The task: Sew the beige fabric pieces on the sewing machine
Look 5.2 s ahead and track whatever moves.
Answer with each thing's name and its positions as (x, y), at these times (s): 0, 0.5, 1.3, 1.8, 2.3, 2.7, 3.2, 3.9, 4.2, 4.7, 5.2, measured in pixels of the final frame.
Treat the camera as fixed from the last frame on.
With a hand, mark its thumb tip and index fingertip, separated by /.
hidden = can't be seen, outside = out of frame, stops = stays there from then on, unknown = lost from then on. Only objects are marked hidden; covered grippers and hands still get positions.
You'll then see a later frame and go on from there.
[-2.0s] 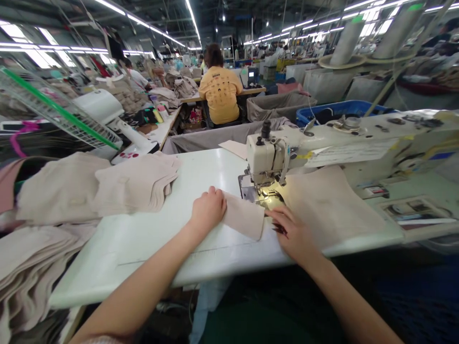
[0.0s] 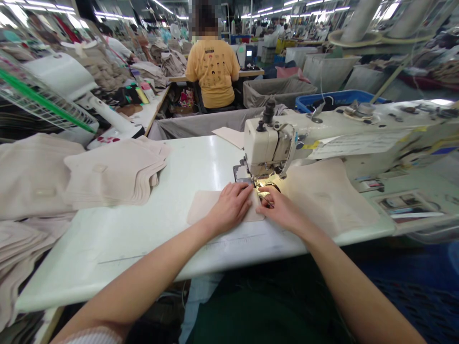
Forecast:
beige fabric piece: (219, 205) (215, 206) (220, 200) (221, 198) (222, 198) (227, 195) (225, 175) (223, 174) (234, 187) (260, 237) (255, 215)
small dark thread snips: (266, 202) (263, 213) (264, 218) (264, 217) (265, 217) (267, 219) (261, 202) (262, 208) (263, 209) (266, 223) (262, 203)
left hand: (250, 202)/(254, 189) (249, 204)/(256, 191) (253, 202)/(260, 192) (255, 203)/(260, 191) (253, 203)/(259, 193) (256, 215)/(259, 212) (254, 193)/(254, 194) (251, 192)/(256, 187) (251, 199)/(253, 193) (254, 216)/(260, 211) (250, 197)/(253, 195)
right hand: (258, 209)/(257, 192) (263, 214)/(255, 205) (265, 218)/(256, 211) (265, 216)/(256, 210) (266, 216)/(256, 207) (267, 218)/(257, 207) (263, 202)/(252, 194) (262, 206)/(253, 196) (264, 208)/(255, 199) (267, 221)/(258, 211) (263, 203)/(256, 199)

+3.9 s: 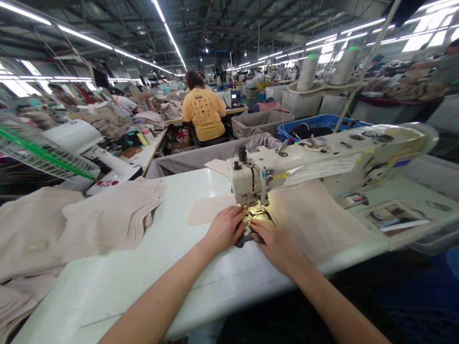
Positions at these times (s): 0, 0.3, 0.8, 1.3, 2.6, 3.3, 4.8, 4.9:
beige fabric piece: (213, 209) (223, 219) (250, 269) (246, 246) (246, 236) (246, 235) (217, 178) (217, 178)
beige fabric piece: (316, 220) (316, 220) (316, 220) (316, 220) (316, 220) (316, 220) (305, 224) (285, 252)
small dark thread snips: (257, 237) (258, 238) (262, 254) (256, 232) (266, 239) (265, 238) (307, 276) (302, 271)
left hand: (244, 222)/(249, 216) (244, 229)/(246, 223) (249, 248)/(254, 241) (244, 227)/(247, 224) (243, 229)/(248, 221) (240, 231)/(244, 221) (276, 256)/(291, 253) (255, 271)/(270, 262)
right hand: (257, 236)/(247, 226) (258, 238)/(249, 228) (263, 252)/(253, 241) (258, 232)/(250, 228) (267, 240)/(260, 235) (268, 240)/(260, 235) (301, 274)/(289, 264) (300, 304)/(289, 260)

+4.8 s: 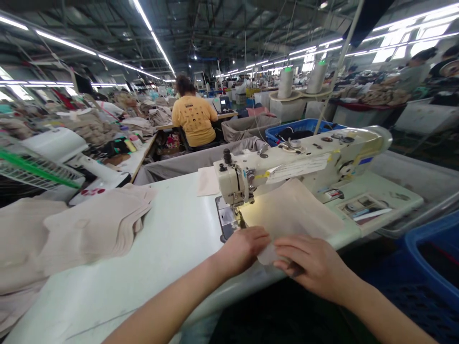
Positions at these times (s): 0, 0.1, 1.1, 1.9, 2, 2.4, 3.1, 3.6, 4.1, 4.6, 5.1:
beige fabric piece: (287, 218) (270, 245) (229, 243) (231, 248) (231, 248) (231, 250) (227, 245) (226, 246) (228, 237) (227, 216) (230, 217)
small dark thread snips: (288, 263) (284, 259) (263, 241) (268, 244) (268, 243) (269, 243) (265, 236) (264, 236) (258, 241) (244, 244) (245, 244)
left hand: (262, 250)/(276, 245) (244, 265)/(257, 256) (202, 249)/(202, 248) (199, 253)/(206, 248) (198, 253)/(206, 250) (198, 253)/(206, 250) (199, 247)/(206, 249) (200, 247)/(205, 249) (204, 238)/(208, 239) (229, 208)/(230, 201) (230, 207)/(234, 199)
right hand: (283, 262)/(273, 255) (283, 288)/(274, 251) (252, 240)/(253, 239) (254, 242)/(254, 241) (254, 242)/(254, 240) (254, 244)/(255, 241) (254, 234)/(252, 238) (253, 234)/(251, 239) (253, 240)/(251, 239) (241, 243)/(238, 237) (242, 242)/(239, 236)

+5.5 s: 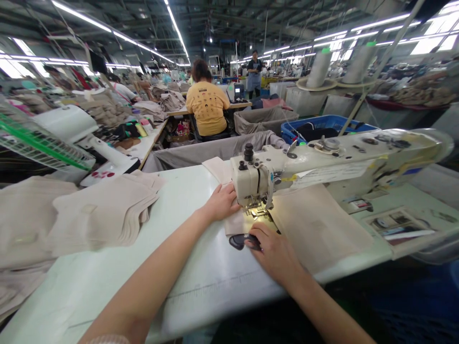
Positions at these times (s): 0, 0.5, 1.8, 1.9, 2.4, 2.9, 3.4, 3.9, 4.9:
beige fabric piece: (237, 214) (234, 203) (214, 241) (214, 240) (213, 223) (210, 218) (210, 217) (215, 262) (214, 242)
small dark thread snips: (253, 243) (254, 242) (262, 256) (264, 257) (254, 235) (258, 245) (259, 246) (267, 241) (265, 265)
left hand: (239, 204)/(243, 197) (245, 235)/(251, 235) (251, 256)/(253, 245) (251, 257)/(254, 246) (250, 236)/(250, 232) (245, 225)/(249, 217) (244, 225)/(247, 214) (229, 237)/(238, 234) (248, 249)/(254, 237)
right hand: (252, 241)/(249, 239) (253, 241)/(247, 230) (260, 254)/(252, 242) (260, 254)/(253, 243) (254, 236)/(249, 231) (258, 243)/(250, 231) (258, 243)/(250, 232) (269, 239)/(261, 231) (275, 270)/(249, 258)

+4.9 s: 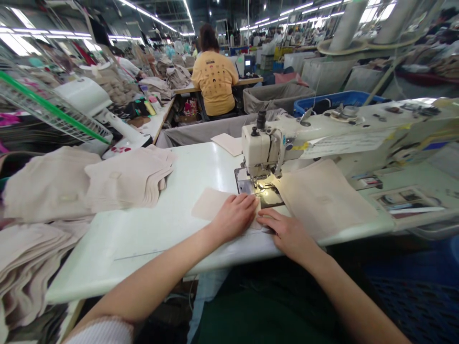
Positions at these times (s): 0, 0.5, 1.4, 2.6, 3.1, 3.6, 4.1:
beige fabric piece: (223, 207) (222, 201) (223, 200) (220, 178) (221, 179) (216, 192) (255, 235)
small dark thread snips: (268, 227) (266, 211) (266, 211) (264, 212) (264, 212) (264, 209) (264, 214)
left hand: (254, 214)/(260, 205) (254, 200)/(256, 195) (254, 204)/(259, 197) (249, 194)/(253, 185) (248, 195)/(253, 186) (246, 193)/(250, 185) (250, 203)/(257, 196)
right hand: (277, 231)/(255, 222) (270, 212)/(257, 207) (272, 212)/(256, 205) (267, 211)/(256, 201) (266, 211)/(256, 202) (265, 211)/(256, 203) (263, 215)/(256, 207)

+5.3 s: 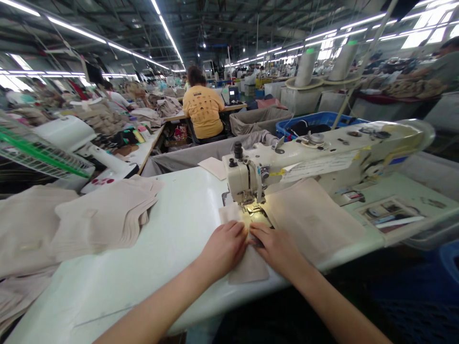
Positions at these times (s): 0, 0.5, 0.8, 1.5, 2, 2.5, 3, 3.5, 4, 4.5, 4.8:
beige fabric piece: (245, 247) (242, 234) (244, 233) (234, 229) (217, 194) hidden hidden hidden hidden hidden hidden
beige fabric piece: (313, 215) (313, 215) (313, 215) (313, 215) (313, 215) (313, 215) (313, 215) (313, 218) (326, 221) (234, 267) (228, 250)
small dark thread snips: (255, 241) (264, 238) (264, 242) (264, 240) (264, 241) (313, 261) (309, 260) (311, 258) (387, 260) (306, 265) (274, 267)
left hand: (247, 241)/(248, 239) (239, 230)/(245, 221) (241, 234)/(248, 226) (237, 243)/(241, 228) (216, 224)/(222, 212) (223, 212)/(224, 203) (229, 224)/(231, 217) (273, 243)/(284, 232) (300, 233)/(321, 228) (193, 296)/(211, 285) (193, 263)/(203, 265)
right hand: (254, 242)/(248, 235) (266, 239)/(257, 232) (266, 241)/(257, 234) (266, 240)/(257, 233) (267, 243)/(257, 235) (304, 257)/(300, 251) (306, 260)/(299, 257) (308, 256)/(298, 255) (345, 252)/(357, 223) (278, 325)/(259, 282) (263, 273)/(260, 271)

